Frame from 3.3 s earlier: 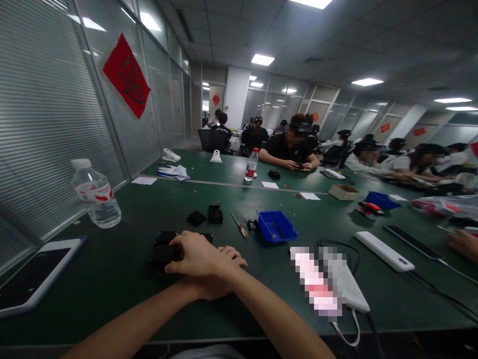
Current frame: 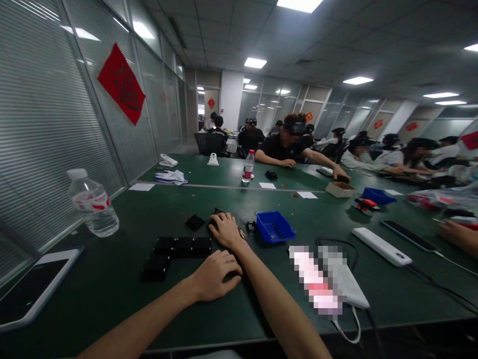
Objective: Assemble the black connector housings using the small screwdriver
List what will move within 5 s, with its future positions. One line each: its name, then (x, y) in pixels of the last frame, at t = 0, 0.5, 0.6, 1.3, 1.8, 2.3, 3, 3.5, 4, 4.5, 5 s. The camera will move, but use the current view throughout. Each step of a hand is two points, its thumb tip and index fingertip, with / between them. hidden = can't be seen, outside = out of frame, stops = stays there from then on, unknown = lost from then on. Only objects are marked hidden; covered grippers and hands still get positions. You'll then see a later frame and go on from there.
black connector housing base: (214, 218) (215, 220) (215, 221) (228, 235) (228, 259) (239, 266) stops
black connector housing cover: (231, 275) (231, 275) (231, 275) (230, 274) (224, 258) (223, 245) (226, 234) (228, 237) (230, 246) (224, 252) (226, 258)
left hand: (239, 277)/(241, 277) (238, 277)/(241, 276) (238, 277)/(241, 276) (238, 273)/(241, 273) (230, 258)/(236, 247) (224, 249)/(227, 236) (222, 243)/(219, 229) (223, 245)/(221, 230) (229, 255)/(227, 234) (230, 256)/(229, 239) (232, 265)/(234, 249)
right hand: (210, 225)/(210, 218) (210, 225)/(212, 217) (210, 225)/(212, 215) (225, 243)/(224, 229) (231, 268)/(224, 253) (236, 250)/(227, 236) (238, 231)/(232, 223) (237, 230)/(227, 225) (233, 240)/(222, 235) (229, 243)/(225, 239) (243, 213)/(236, 217)

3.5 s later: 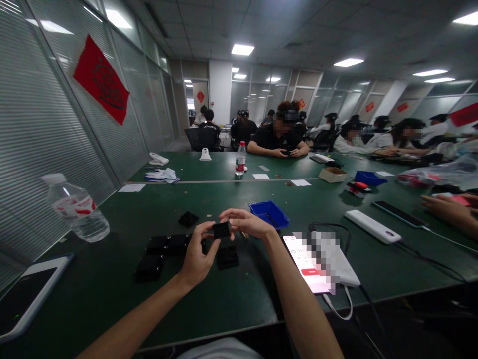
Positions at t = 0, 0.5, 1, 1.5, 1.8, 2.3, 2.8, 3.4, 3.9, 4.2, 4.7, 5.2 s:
black connector housing base: (227, 258) (227, 258) (227, 258) (227, 258) (227, 258) (234, 259) (234, 260) (234, 261) (234, 263) stops
black connector housing cover: (221, 230) (223, 239) (218, 245) (221, 251) (224, 251) (225, 253) (229, 256) (228, 257) stops
left hand: (217, 239)/(213, 224) (223, 248)/(219, 227) (224, 249)/(223, 232) (227, 257)/(228, 242) (228, 259)/(233, 242) (231, 257)/(230, 247) (232, 261)/(236, 249) (231, 261)/(235, 253) (231, 264)/(238, 252) stops
right hand: (229, 223)/(220, 219) (225, 233)/(216, 229) (221, 236)/(218, 233) (234, 205)/(228, 210) (235, 203)/(229, 207) (235, 204)/(229, 208) (234, 206)/(227, 206) (235, 205)/(228, 206) (261, 195)/(260, 197) (263, 217)/(262, 214) (264, 222)/(260, 216) (265, 222)/(259, 216)

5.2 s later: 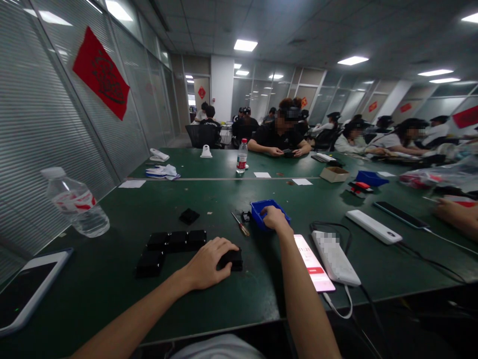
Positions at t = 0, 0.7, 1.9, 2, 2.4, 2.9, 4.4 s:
left hand: (229, 263)/(239, 252) (230, 263)/(239, 252) (229, 263)/(239, 247) (231, 264)/(239, 244) (228, 249)/(231, 233) (217, 234)/(218, 232) (218, 234)/(218, 240)
right hand: (266, 221)/(260, 214) (266, 219)/(261, 211) (270, 213)/(263, 204) (268, 209)/(261, 201) (237, 213)/(240, 199) (220, 232)/(217, 213) (222, 237)/(214, 224)

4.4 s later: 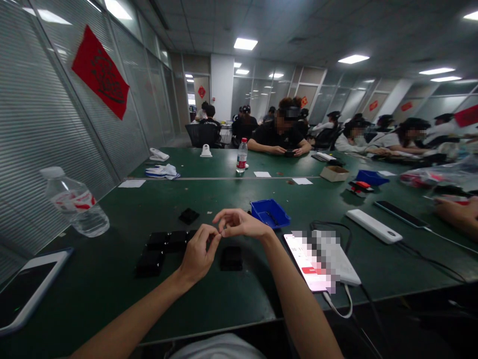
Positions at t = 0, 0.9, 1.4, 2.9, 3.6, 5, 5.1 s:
left hand: (217, 234)/(218, 239) (225, 244)/(227, 242) (232, 264)/(239, 244) (227, 267)/(238, 245) (234, 269)/(234, 256) stops
right hand: (222, 236)/(214, 224) (231, 244)/(217, 231) (245, 246)/(228, 236) (238, 249)/(224, 236) (242, 231)/(238, 223) (240, 217)/(230, 217) (239, 219)/(229, 220)

